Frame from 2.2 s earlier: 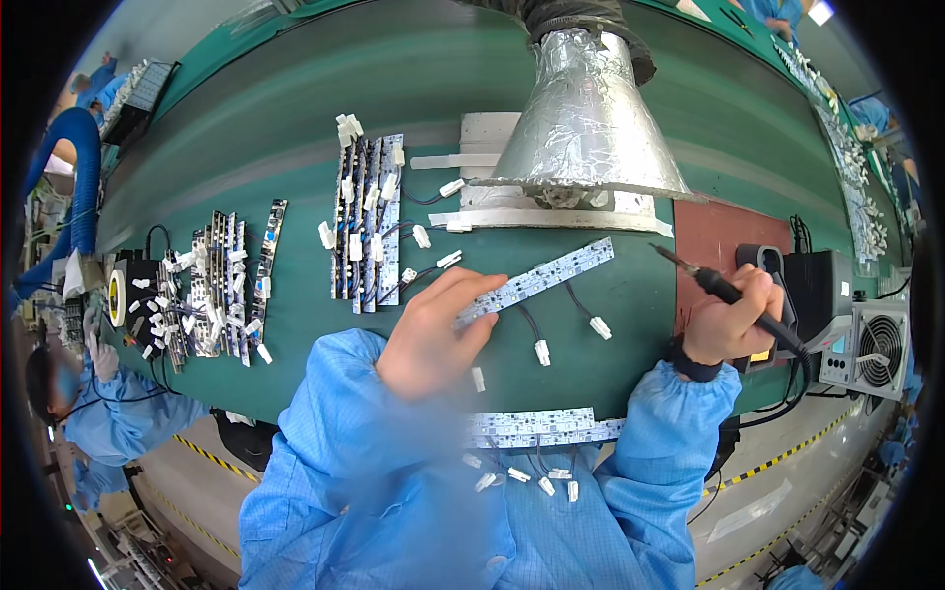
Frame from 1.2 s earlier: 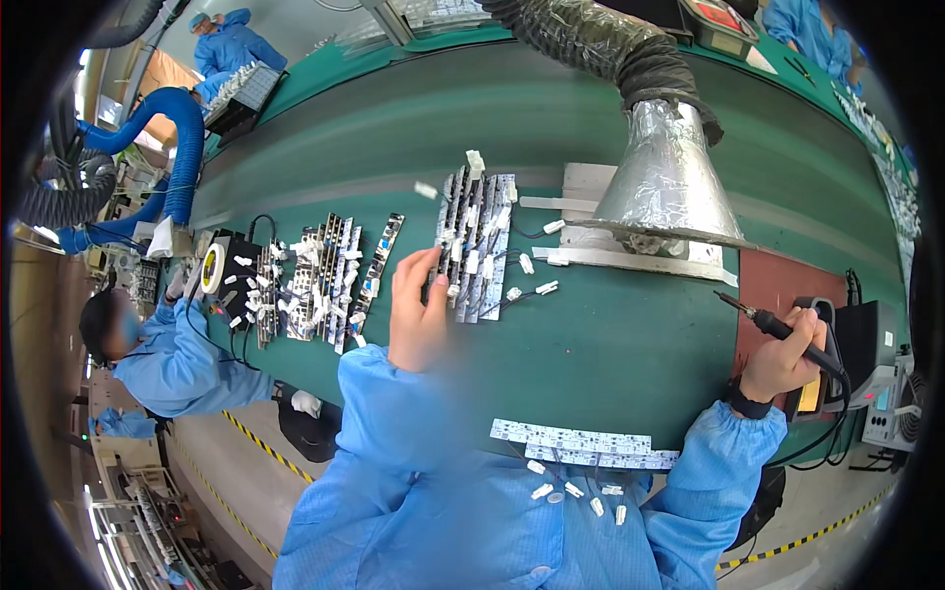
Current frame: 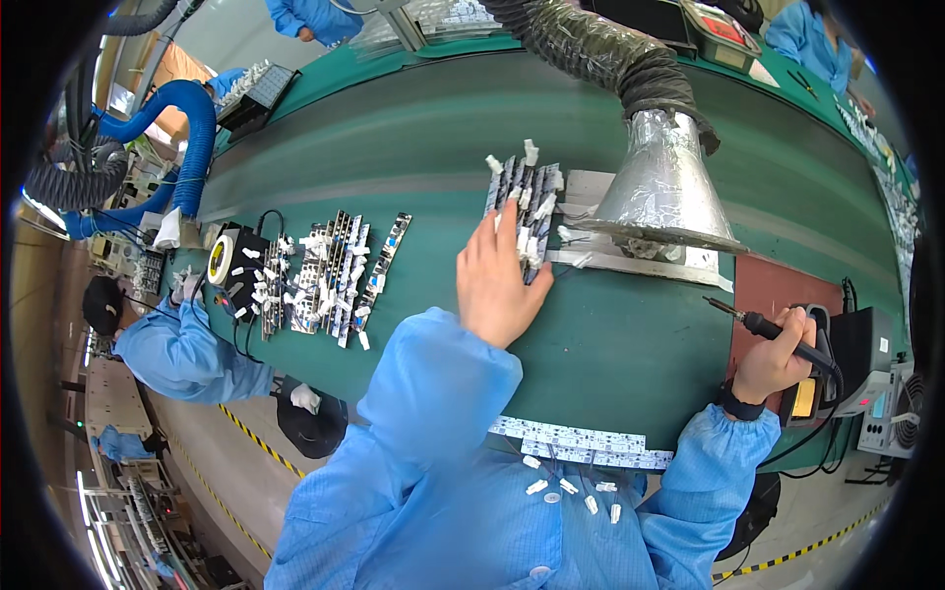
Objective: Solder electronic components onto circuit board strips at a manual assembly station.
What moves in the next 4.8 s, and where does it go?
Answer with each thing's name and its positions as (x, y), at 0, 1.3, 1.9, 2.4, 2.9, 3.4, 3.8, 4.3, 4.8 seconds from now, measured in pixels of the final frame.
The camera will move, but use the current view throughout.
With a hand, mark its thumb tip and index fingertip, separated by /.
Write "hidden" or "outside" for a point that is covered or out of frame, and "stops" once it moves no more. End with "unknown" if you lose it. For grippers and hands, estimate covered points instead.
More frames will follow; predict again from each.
black soldering iron: (759, 324) (774, 326) (773, 325) (774, 325) (773, 323) (774, 320) (776, 322) (769, 323) (781, 331)
bunch of circuit board strips with white connectors: (328, 274) (331, 265) (330, 257) (328, 254) (323, 249) (335, 250) (330, 249) (384, 302) (632, 368)
LED circuit board strip with wired connectors: (381, 273) (381, 273) (381, 273) (360, 247) (358, 238) (373, 251) (364, 256) (393, 419) (607, 479)
left hand: (542, 264)/(508, 202) (361, 297)/(307, 275) (350, 282)/(310, 270) (346, 277)/(299, 265) (346, 259)/(314, 256) (328, 253)/(303, 244) (307, 262)/(296, 252) (312, 323)/(304, 310) (605, 395)/(630, 354)
right hand: (801, 311)/(781, 330) (808, 312)/(792, 318) (809, 313)/(796, 315) (809, 312)/(795, 315) (810, 311)/(795, 309) (810, 311)/(799, 305) (809, 310)/(798, 307) (810, 314)/(797, 317) (822, 322)/(803, 336)

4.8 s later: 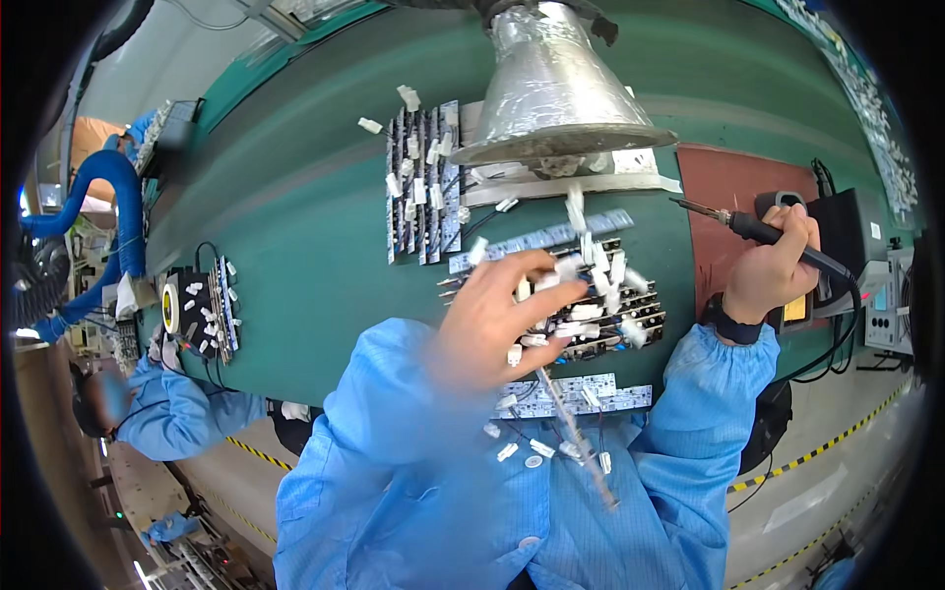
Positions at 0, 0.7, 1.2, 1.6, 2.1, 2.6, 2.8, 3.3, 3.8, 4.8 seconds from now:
black soldering iron: (750, 227) (766, 230) (768, 226) (766, 224) (770, 230) (770, 227) (771, 230) (772, 226) (779, 233) (580, 318)
bunch of circuit board strips with white connectors: (576, 302) (554, 294) stops
LED circuit board strip with wired connectors: (574, 435) (568, 448) (565, 425) (511, 440) (513, 444) (557, 403) (546, 321) (578, 383) (499, 254) (507, 244)
left hand: (553, 339)/(568, 289) (526, 399)/(552, 394) (516, 419)/(533, 361) (509, 385)/(510, 360) (482, 419)/(503, 398) (481, 387)/(486, 363) (479, 335)/(492, 305) (470, 388)/(501, 370) (454, 312)/(464, 264) (479, 286)/(493, 232)
right hand: (798, 210)/(779, 229) (813, 218)/(794, 232) (812, 212)/(792, 228) (812, 210)/(793, 228) (811, 215)/(795, 232) (813, 213)/(795, 232) (814, 217)/(796, 235) (814, 215)/(795, 230) (823, 227)/(805, 237) (631, 321)/(630, 325)

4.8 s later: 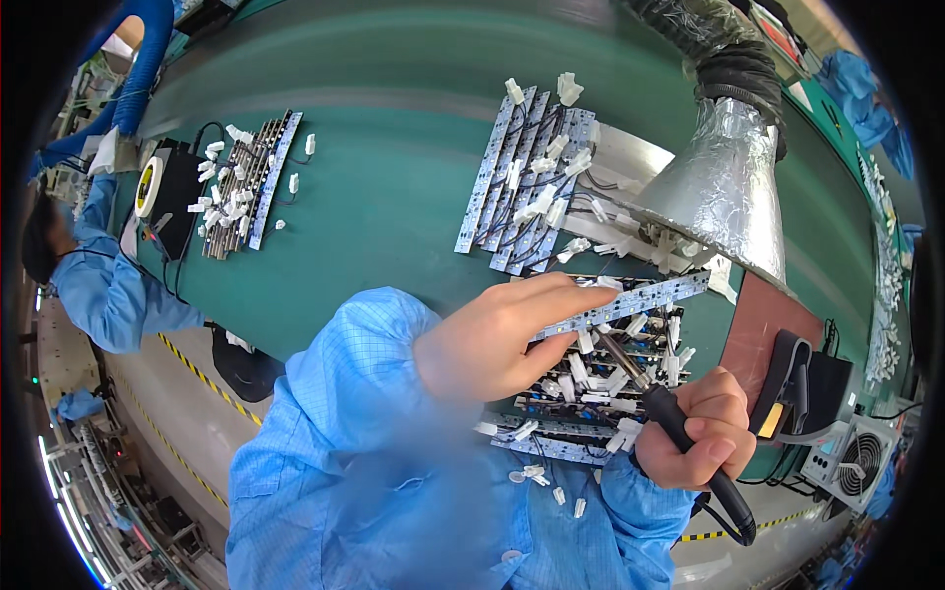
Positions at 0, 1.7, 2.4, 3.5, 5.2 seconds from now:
black soldering iron: (666, 412) (712, 386) (709, 383) (751, 379) (744, 375)
left hand: (568, 333)/(613, 291) (557, 339)/(591, 294) (554, 341)/(585, 296) (535, 339)/(567, 296) (534, 349)/(566, 307)
right hand: (718, 438)/(697, 429) (763, 408)/(738, 412) (760, 402)/(736, 408) (799, 393)/(771, 405) (794, 387)/(763, 404)

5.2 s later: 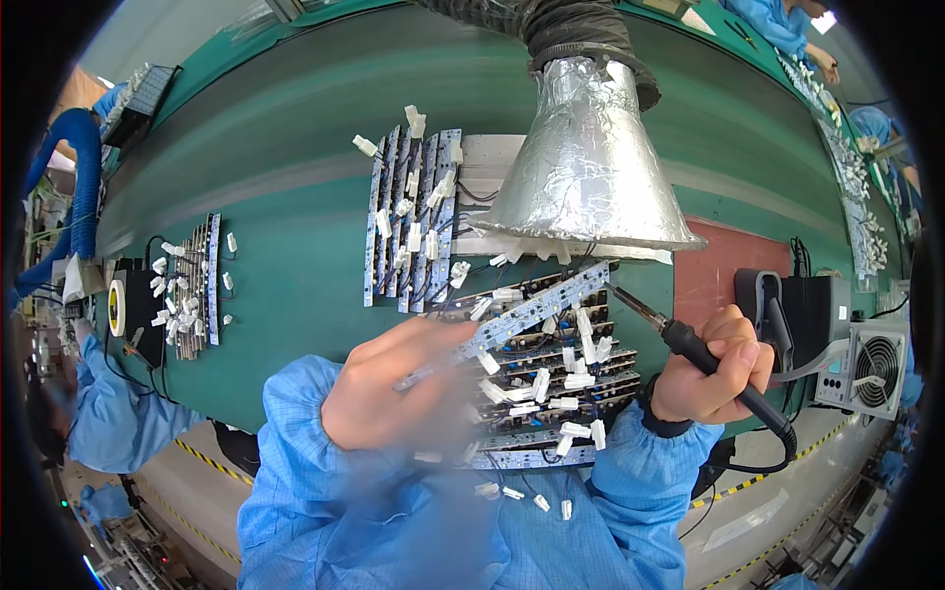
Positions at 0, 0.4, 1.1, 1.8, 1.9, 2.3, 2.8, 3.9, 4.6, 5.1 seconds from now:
black soldering iron: (684, 341) (683, 340) (681, 340) (751, 331) (752, 330) (741, 324) (737, 315) (730, 322) (741, 313) (751, 315)
stack of circuit board strips: (412, 218) (412, 218) (412, 218) (412, 218) (412, 218) (412, 218) (412, 218) (368, 44) (404, 61) (404, 61)
bunch of circuit board strips with white connectors: (546, 369) (546, 369) (546, 369) (546, 369) (546, 369) (546, 369) (546, 369) (546, 369) (549, 365) (555, 387)
LED circuit board strip with wired connectors: (509, 323) (511, 322) (507, 319) (502, 315) (490, 317) (278, 219) (366, 225) hidden hidden hidden
right hand: (746, 337)/(718, 363) (746, 337)/(717, 362) (745, 344)/(716, 357) (797, 334)/(773, 354) (796, 330)/(777, 349) (787, 317)/(767, 340) (785, 307)/(765, 330) (775, 310)/(756, 335) (788, 308)/(769, 322) (797, 315)/(776, 326)

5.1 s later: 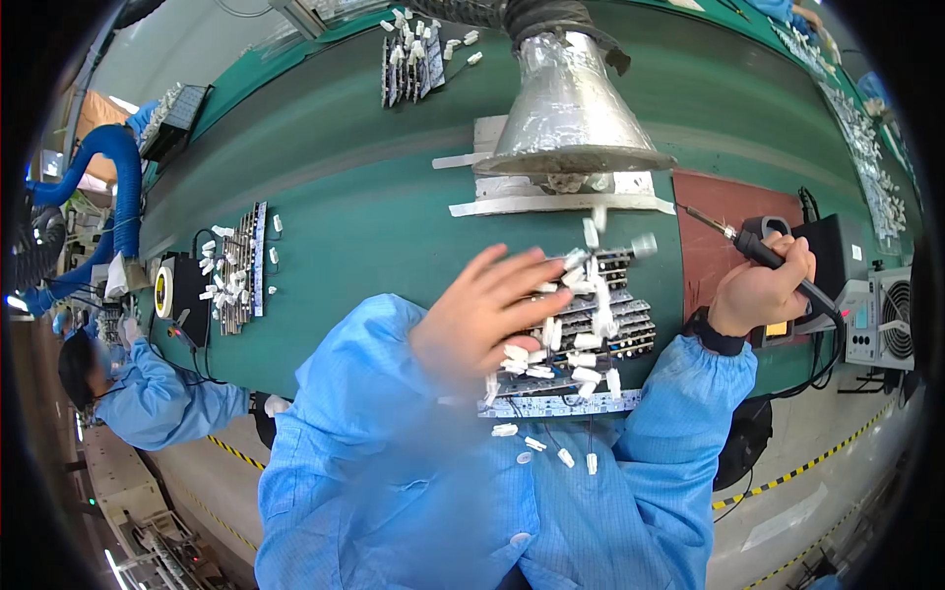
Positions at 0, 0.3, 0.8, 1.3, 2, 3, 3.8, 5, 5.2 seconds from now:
left hand: (539, 347)/(563, 288) (507, 319)/(535, 279) (498, 408)/(511, 361) (439, 408)/(452, 387) (486, 426)/(493, 422) (509, 263)/(502, 232) (481, 319)/(485, 296) (533, 282)/(530, 253) (526, 247)/(531, 238)
right hand: (801, 242)/(781, 256) (803, 243)/(782, 257) (802, 244)/(782, 253) (818, 255)/(799, 255) (817, 256)/(796, 255) (806, 238)/(787, 273) (802, 223)/(787, 251) (807, 229)/(790, 247) (815, 232)/(796, 256)

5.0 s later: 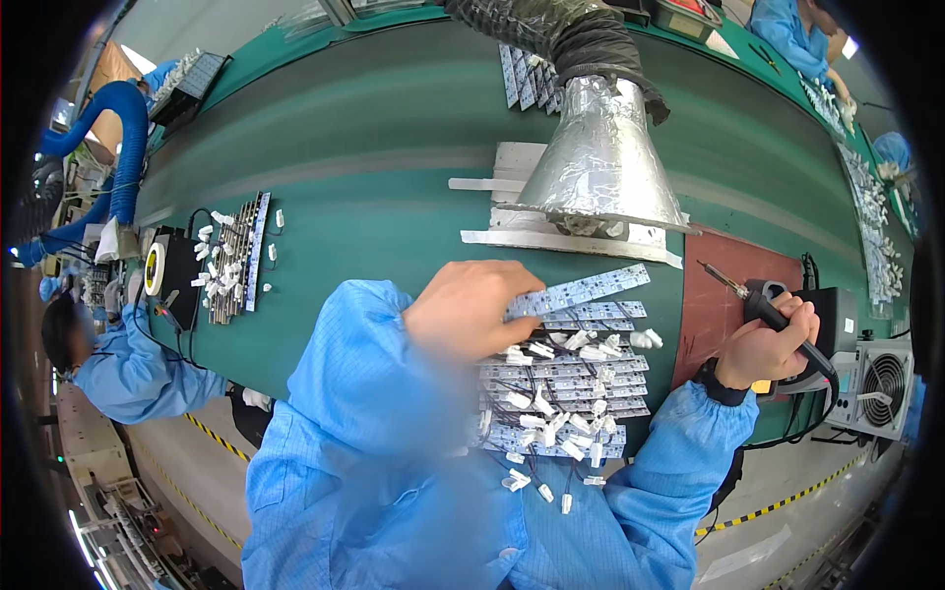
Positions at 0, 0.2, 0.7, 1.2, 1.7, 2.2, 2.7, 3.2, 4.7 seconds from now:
black soldering iron: (762, 308) (771, 312) (773, 313) (777, 317) (621, 315) (573, 307) (567, 303) (565, 304) (633, 289)
LED circuit board strip with wired connectors: (576, 292) (575, 273) (607, 350) (568, 331) (546, 254) (533, 254) stops
left hand: (536, 322)/(537, 292) (535, 288)/(539, 276) (520, 353)/(554, 343) (481, 350)/(502, 308) (512, 282)/(522, 249) (511, 285)/(526, 250) (512, 287)/(527, 252) (510, 286)/(527, 249) (510, 288)/(520, 252)
right hand: (806, 304)/(787, 319) (813, 308)/(791, 329) (815, 310)/(794, 327) (818, 318)/(799, 333) (667, 314)/(658, 327) (591, 301)/(605, 316) (590, 303)/(604, 310) (587, 301)/(600, 310) (671, 277)/(664, 298)

